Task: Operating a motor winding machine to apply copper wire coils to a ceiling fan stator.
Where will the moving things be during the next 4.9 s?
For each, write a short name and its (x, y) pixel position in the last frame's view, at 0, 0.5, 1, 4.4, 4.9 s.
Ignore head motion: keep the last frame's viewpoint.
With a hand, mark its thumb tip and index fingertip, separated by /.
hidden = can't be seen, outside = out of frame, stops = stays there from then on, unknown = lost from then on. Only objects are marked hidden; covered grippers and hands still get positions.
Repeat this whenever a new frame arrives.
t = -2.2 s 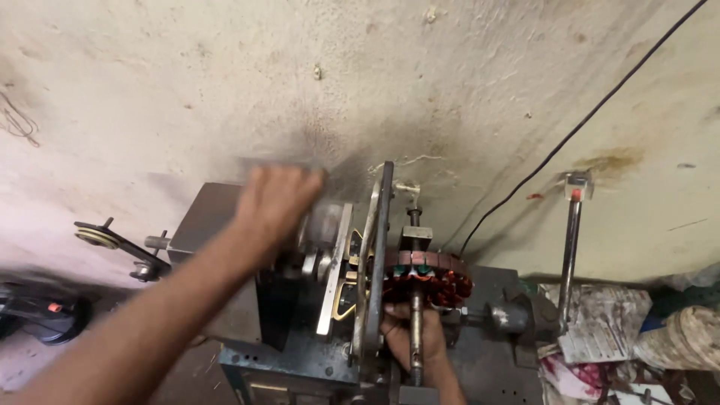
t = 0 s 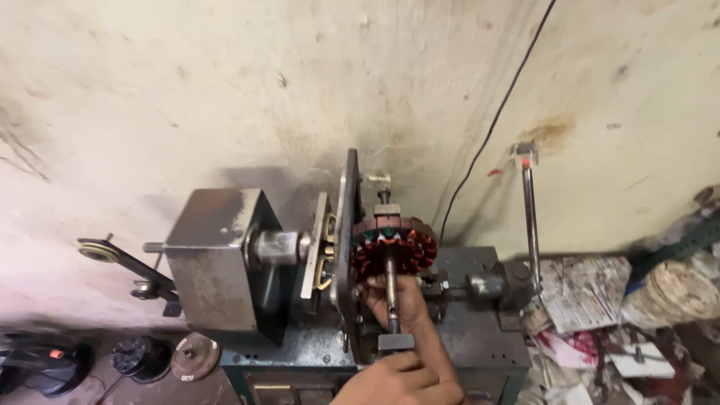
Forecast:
right hand: (378, 279)/(375, 275) (375, 284)/(368, 269) (431, 294)/(453, 267) (433, 394)/(438, 381) (445, 379)/(443, 358)

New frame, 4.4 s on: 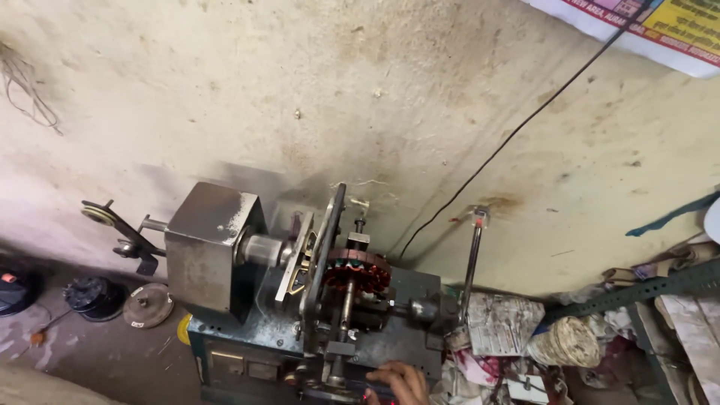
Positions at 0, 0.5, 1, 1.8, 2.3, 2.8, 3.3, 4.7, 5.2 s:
right hand: (369, 388)/(376, 379) (381, 379)/(383, 362) (415, 323)/(422, 316) (356, 237)/(375, 224) (354, 243)/(372, 229) (344, 239)/(356, 229) (351, 238)/(364, 229) stops

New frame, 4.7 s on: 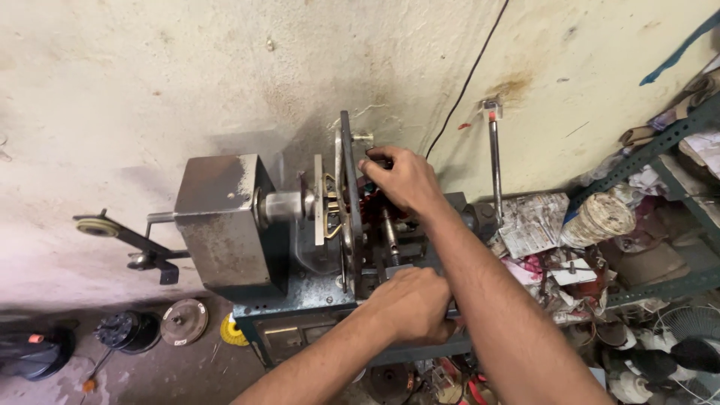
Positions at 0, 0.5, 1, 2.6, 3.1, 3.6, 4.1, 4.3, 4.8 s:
copper-wound fan stator: (378, 195) (375, 197) (379, 196) (380, 198) (398, 185) stops
bent steel winding flyer arm: (283, 206) (283, 206) (283, 206) (283, 206) (290, 198) (298, 190) (281, 208) (299, 197) (292, 196)

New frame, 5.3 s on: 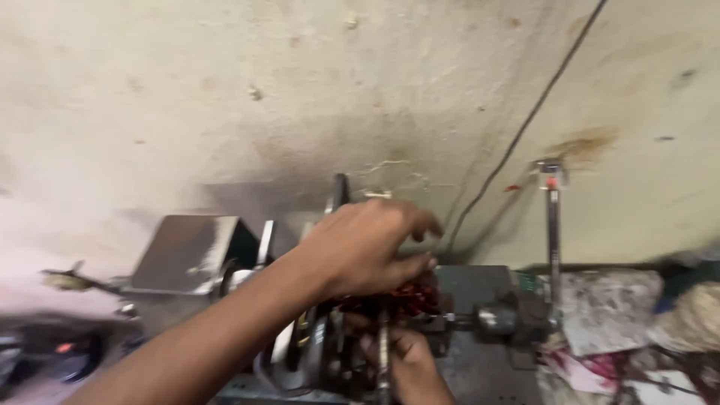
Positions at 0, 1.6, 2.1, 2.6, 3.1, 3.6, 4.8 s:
copper-wound fan stator: (396, 297) (386, 300) (383, 299) (373, 306) (388, 301) (377, 317) (391, 311)
steel lever with clear knob: (554, 247) hidden hidden (545, 246) (500, 225) stops
bent steel winding flyer arm: (252, 279) (252, 279) (252, 279) (252, 279) (252, 279) (242, 301) (243, 306)
left hand: (427, 252)/(433, 227) (371, 286)/(402, 260) (406, 289)/(374, 277) (398, 283)/(366, 272) (405, 283)/(383, 271) (297, 180)/(293, 178) (224, 376)/(225, 352)

